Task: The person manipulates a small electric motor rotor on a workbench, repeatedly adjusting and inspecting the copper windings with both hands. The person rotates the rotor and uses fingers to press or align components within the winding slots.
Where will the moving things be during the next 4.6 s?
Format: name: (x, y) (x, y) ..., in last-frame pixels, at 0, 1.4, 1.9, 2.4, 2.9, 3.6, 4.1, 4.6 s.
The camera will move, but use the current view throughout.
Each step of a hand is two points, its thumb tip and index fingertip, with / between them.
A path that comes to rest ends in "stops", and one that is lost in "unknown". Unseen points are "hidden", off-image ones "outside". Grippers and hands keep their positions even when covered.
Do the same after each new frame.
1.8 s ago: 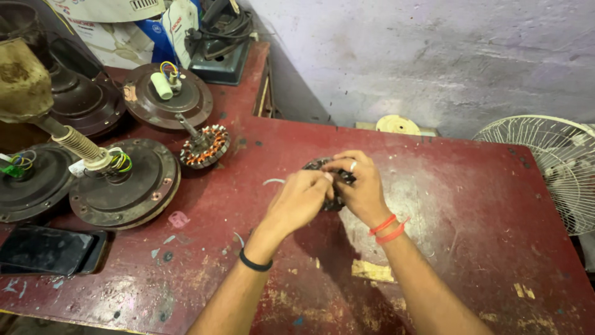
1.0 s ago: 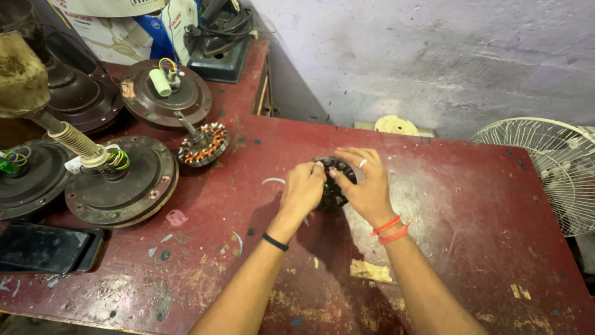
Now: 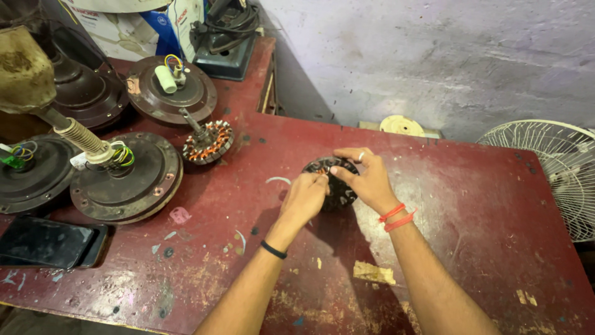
thin copper wire: hidden (330, 181) (328, 189) (329, 193) (329, 188) hidden hidden hidden
left hand: (323, 177)/(324, 192) (326, 181)/(326, 198) (327, 199)/(324, 218) (329, 207)/(322, 227) (334, 197)/(326, 218) (334, 221)/(328, 229) (326, 197)/(330, 207) (321, 170)/(323, 177)
right hand: (336, 170)/(337, 154) (335, 177)/(331, 168) (333, 179)/(330, 168) (335, 173)/(333, 169) (336, 173)/(333, 168) (331, 184)/(328, 175) (332, 184)/(332, 176) (334, 177)/(343, 159)

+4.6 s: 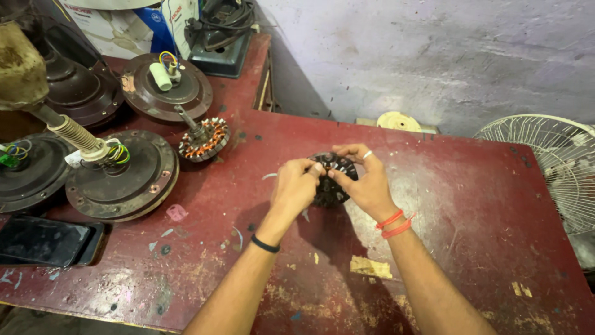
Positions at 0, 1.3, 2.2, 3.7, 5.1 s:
left hand: (318, 165)/(320, 172) (323, 158)/(321, 171) (330, 162)/(330, 183) (326, 198)/(322, 218) (324, 160)/(326, 150)
right hand: (331, 172)/(340, 154) (333, 168)/(330, 149) (344, 164)/(331, 153) (334, 170)/(331, 165) (335, 158)/(334, 155)

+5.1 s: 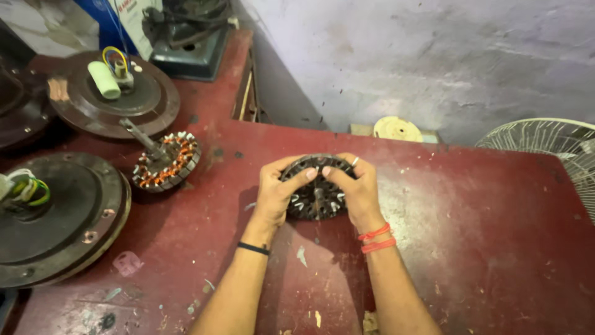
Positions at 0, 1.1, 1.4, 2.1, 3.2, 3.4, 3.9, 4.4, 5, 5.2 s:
black slotted motor rotor: (318, 187) (306, 184) (305, 178) (306, 185) (313, 184) stops
thin copper wire: hidden hidden hidden (303, 223) (329, 192) (326, 188) (314, 221) (304, 224) stops
left hand: (313, 173)/(315, 161) (303, 163)/(306, 156) (306, 165)/(305, 154) (301, 164)/(305, 162) (317, 169)/(310, 154) (312, 172)/(304, 154) (318, 159)/(309, 163) (308, 167)/(300, 167) (305, 166)/(300, 167) (309, 173)/(300, 172)
right hand: (326, 170)/(325, 166) (301, 178)/(310, 170) (318, 248)/(321, 236) (303, 186)/(301, 173) (336, 166)/(333, 161) (331, 151)/(329, 145) (327, 151)/(320, 141) (320, 165)/(314, 140) (310, 174)/(312, 144) (314, 178)/(313, 144)

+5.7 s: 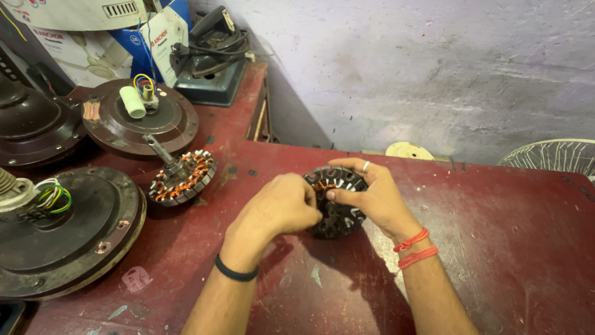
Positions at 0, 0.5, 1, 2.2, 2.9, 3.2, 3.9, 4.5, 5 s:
thin copper wire: (323, 205) (320, 205) (326, 240) (331, 215) hidden hidden (314, 241) (325, 238) (321, 247)
left hand: (310, 215)/(306, 217) (295, 234)/(298, 232) (336, 199)/(306, 210) (333, 257)/(334, 262) (327, 206)/(311, 207) (343, 213)/(337, 221) (316, 166)/(317, 184) (324, 175)/(320, 191) (323, 174)/(324, 190)
right hand: (330, 198)/(328, 167) (331, 195)/(331, 171) (334, 189)/(332, 170) (335, 186)/(335, 172) (334, 195)/(330, 189) (341, 195)/(335, 190) (341, 180)/(341, 164) (339, 184)/(335, 161) (334, 184)/(329, 161)

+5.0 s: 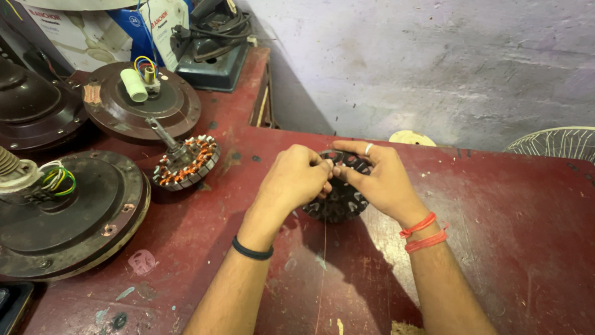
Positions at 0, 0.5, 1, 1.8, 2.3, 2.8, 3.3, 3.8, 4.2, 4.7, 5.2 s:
black slotted motor rotor: (336, 188) (336, 188) (340, 188) (338, 187) (337, 188) (334, 185) (346, 175) (354, 176) (358, 181) (350, 184) (352, 188)
thin copper wire: (325, 233) (322, 232) (326, 232) (324, 238) (324, 229) (317, 223) (337, 207) (356, 224) (362, 223) (361, 236) (352, 205)
left hand: (328, 160)/(328, 177) (322, 158)/(320, 180) (327, 172)/(322, 194) (323, 197)/(322, 214) (324, 171)/(313, 183) (326, 169)/(309, 174) (336, 166)/(334, 163) (350, 156)/(339, 166) (343, 164)/(338, 164) (344, 184)/(345, 185) (345, 210)/(349, 210)
right hand: (338, 170)/(334, 147) (333, 173)/(331, 148) (339, 178)/(336, 158) (338, 180)/(337, 150) (338, 177)/(337, 156) (336, 165)/(335, 158) (350, 159)/(351, 154) (356, 160)/(351, 154) (363, 171)/(357, 162) (357, 173)/(355, 163) (357, 171)/(355, 165)

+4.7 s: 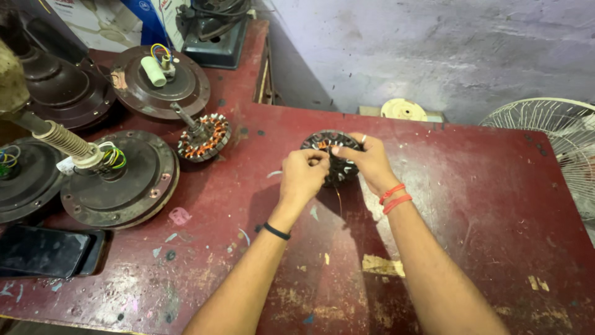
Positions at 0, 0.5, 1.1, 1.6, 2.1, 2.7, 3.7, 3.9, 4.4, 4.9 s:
black slotted motor rotor: (332, 158) (334, 161) (333, 159) (330, 174) (331, 175) (331, 175) (331, 176) (332, 177) (332, 177) (328, 180)
thin copper wire: (337, 194) (332, 173) (336, 171) hidden hidden hidden (321, 193) (324, 200) hidden hidden
left hand: (326, 159)/(327, 159) (327, 176)/(330, 177) (330, 150)/(333, 131) (326, 158)/(328, 145) (332, 158)/(331, 145) (331, 162)/(332, 146) (334, 165)/(331, 149) (334, 166)/(332, 150) (332, 164)/(332, 148) (323, 161)/(329, 149)
right hand: (337, 151)/(336, 143) (337, 149)/(336, 144) (342, 149)/(339, 144) (339, 163)/(337, 163) (341, 162)/(339, 159) (337, 164)/(337, 159) (314, 206)/(312, 213) (316, 213)/(309, 216) outside/(345, 329) (341, 182)/(338, 168)

